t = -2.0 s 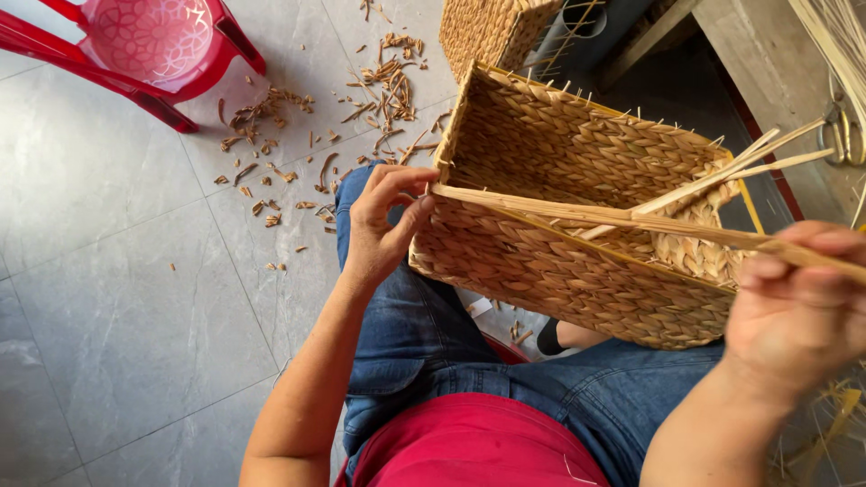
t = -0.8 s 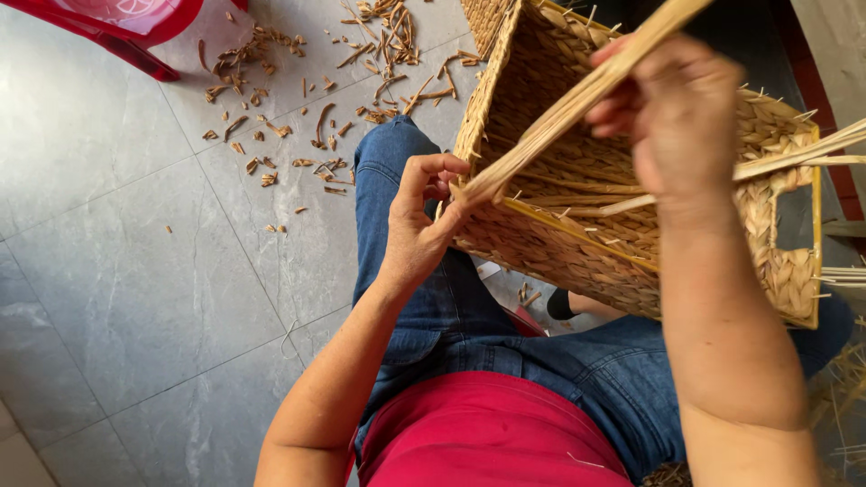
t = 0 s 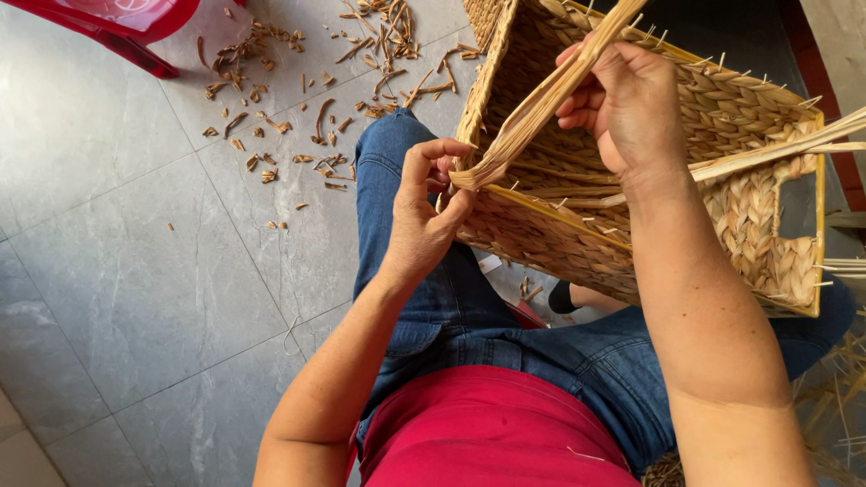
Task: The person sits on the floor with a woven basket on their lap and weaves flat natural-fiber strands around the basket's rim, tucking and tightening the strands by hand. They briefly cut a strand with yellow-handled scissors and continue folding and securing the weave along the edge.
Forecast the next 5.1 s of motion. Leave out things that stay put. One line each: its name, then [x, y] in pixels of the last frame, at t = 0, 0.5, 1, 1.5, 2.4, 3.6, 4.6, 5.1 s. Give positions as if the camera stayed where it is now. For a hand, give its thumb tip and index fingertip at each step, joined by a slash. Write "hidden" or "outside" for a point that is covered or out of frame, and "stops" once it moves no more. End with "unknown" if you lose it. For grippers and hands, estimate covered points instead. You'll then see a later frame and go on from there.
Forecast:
woven basket with yellow wire rim: [629, 165] [634, 163] [634, 163] [632, 164] [643, 166] [641, 169] [649, 169] [650, 163]
flat natural-fiber strand: [568, 77] [605, 90] [592, 89] [559, 90] [543, 90] [434, 316] [571, 348] [614, 58]
left hand: [472, 190]/[466, 154] [481, 190]/[483, 166] [472, 195]/[468, 151] [473, 182]/[459, 153] [475, 219]/[463, 218] [460, 174]/[461, 159] [473, 199]/[485, 171] [484, 182]/[487, 171]
right hand: [599, 40]/[569, 61] [657, 11]/[616, 34] [641, 18]/[604, 37] [608, 35]/[577, 53] [557, 69]/[538, 87] [469, 327]/[445, 317] [643, 363]/[619, 347] unknown

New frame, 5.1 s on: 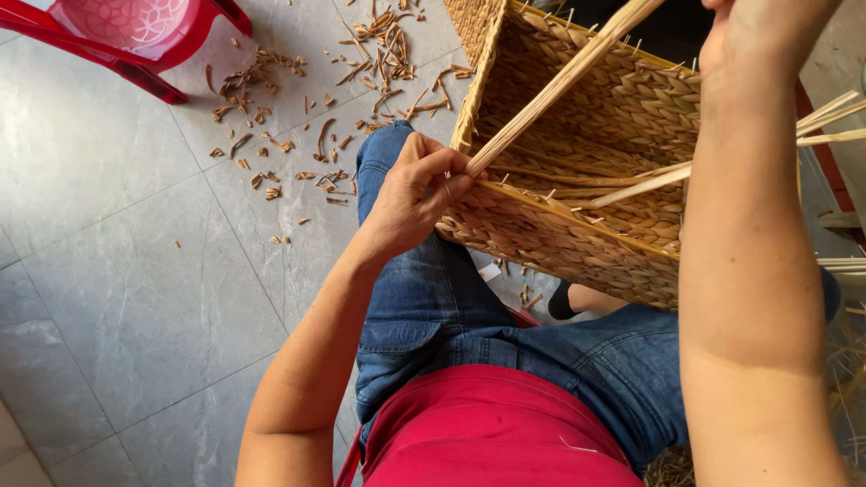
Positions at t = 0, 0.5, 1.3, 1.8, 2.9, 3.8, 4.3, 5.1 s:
flat natural-fiber strand: [582, 61] [548, 69] [540, 80] [535, 80] [531, 86] [526, 83] [490, 107] [457, 307]
left hand: [469, 180]/[472, 171] [460, 177]/[461, 164] [460, 184]/[455, 161] [463, 188]/[454, 162] [465, 192]/[461, 174] [463, 196]/[464, 161] [464, 170]/[462, 167] [462, 169]/[456, 160]

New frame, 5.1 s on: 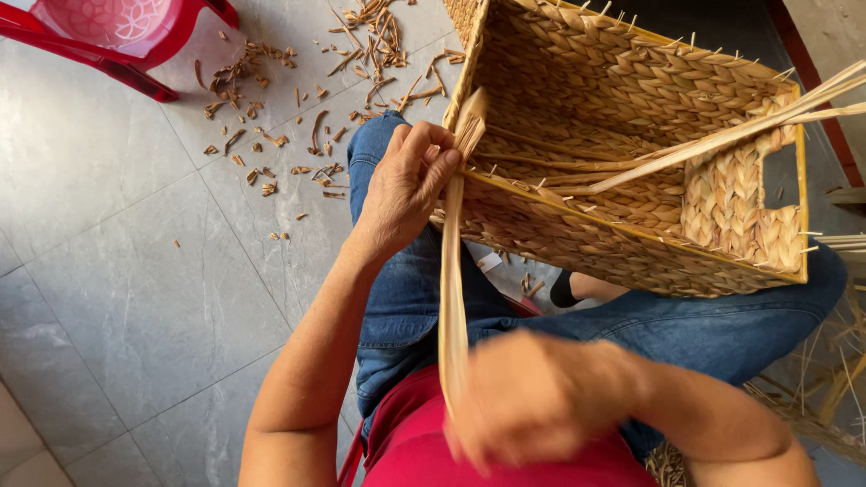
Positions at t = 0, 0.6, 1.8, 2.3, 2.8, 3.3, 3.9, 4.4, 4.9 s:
flat natural-fiber strand: [453, 298] [536, 335] [524, 54] [555, 57] [543, 67] [520, 64] [492, 92] [482, 120] [488, 331]
left hand: [455, 156]/[449, 146] [457, 157]/[451, 143] [461, 170]/[467, 161] [465, 176]/[462, 163] [471, 187]/[460, 161] [468, 187]/[458, 161] [467, 171]/[457, 162] [473, 171]/[456, 164] [473, 167]/[460, 158]
right hand: [493, 436]/[500, 432] [513, 345]/[502, 317] outside outside/[595, 5] [555, 30]/[526, 52] [533, 33]/[510, 66] [523, 155]/[535, 124] [504, 251]/[500, 249] [504, 290]/[476, 273]

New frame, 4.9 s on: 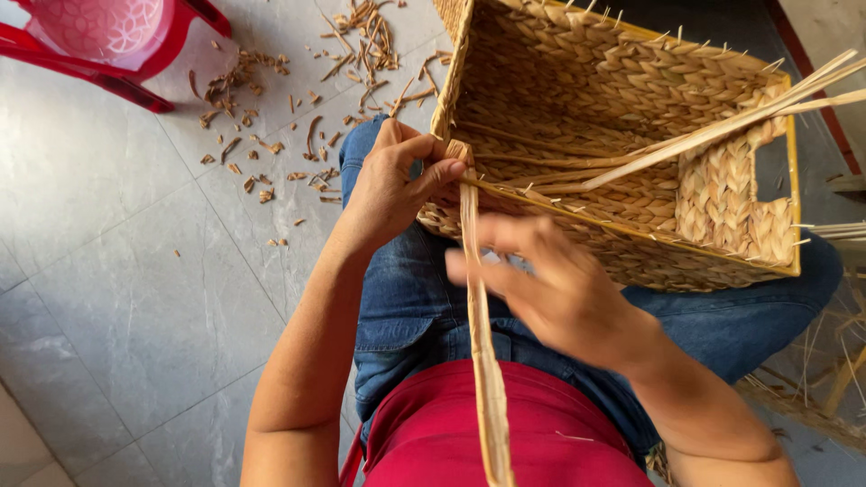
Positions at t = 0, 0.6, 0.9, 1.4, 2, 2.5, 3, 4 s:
flat natural-fiber strand: [480, 331] [625, 327] [654, 303] [509, 61] [537, 51] [531, 72] [518, 78] [508, 94]
left hand: [460, 169]/[448, 159] [448, 186]/[462, 166] [447, 186]/[466, 176] [470, 173]/[473, 170] [466, 180]/[471, 170] [464, 191]/[465, 176] [459, 190]/[456, 174] [457, 186]/[457, 173]
right hand: [491, 291]/[462, 275] [621, 338]/[592, 313] [673, 307]/[635, 288] unknown

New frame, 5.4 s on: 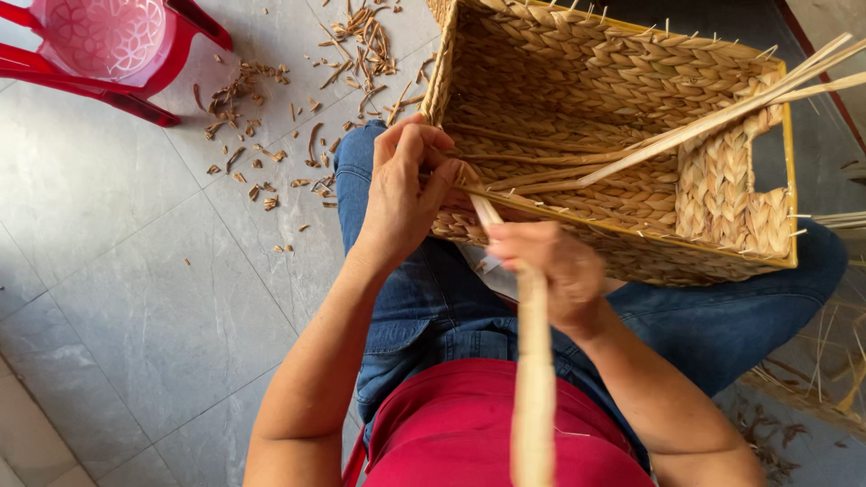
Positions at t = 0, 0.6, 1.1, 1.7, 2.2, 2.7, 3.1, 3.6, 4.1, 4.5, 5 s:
flat natural-fiber strand: [533, 325] [507, 358] [521, 63] [535, 71] [509, 91] [487, 115] [495, 113] [485, 343] [638, 320] [570, 376] [525, 66]
left hand: [454, 167]/[447, 148] [463, 201]/[475, 185] [469, 196]/[465, 178] [468, 194]/[465, 182] [467, 192]/[457, 167] [464, 199]/[456, 171] [472, 179]/[465, 170] [474, 179]/[462, 174] [474, 187]/[475, 175] [470, 202]/[490, 190] [480, 181]/[480, 179]
right hand: [507, 261]/[499, 251] [470, 338]/[463, 319] unknown

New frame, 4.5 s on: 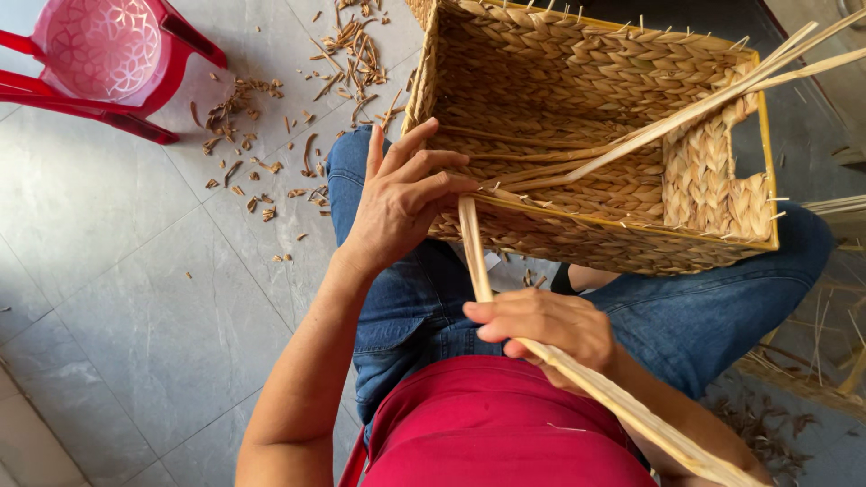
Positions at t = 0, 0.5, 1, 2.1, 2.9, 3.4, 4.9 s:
flat natural-fiber strand: [555, 358] [494, 61] [525, 60] [491, 115] [491, 133] [496, 333] [539, 76]
left hand: [454, 197]/[472, 184] [462, 176]/[463, 174] [460, 191]/[462, 180] [456, 196]/[451, 175] [461, 184]/[456, 177] [467, 181]/[456, 177] [489, 203]/[486, 188]
right hand: [509, 346]/[496, 323] outside/[529, 14] unknown

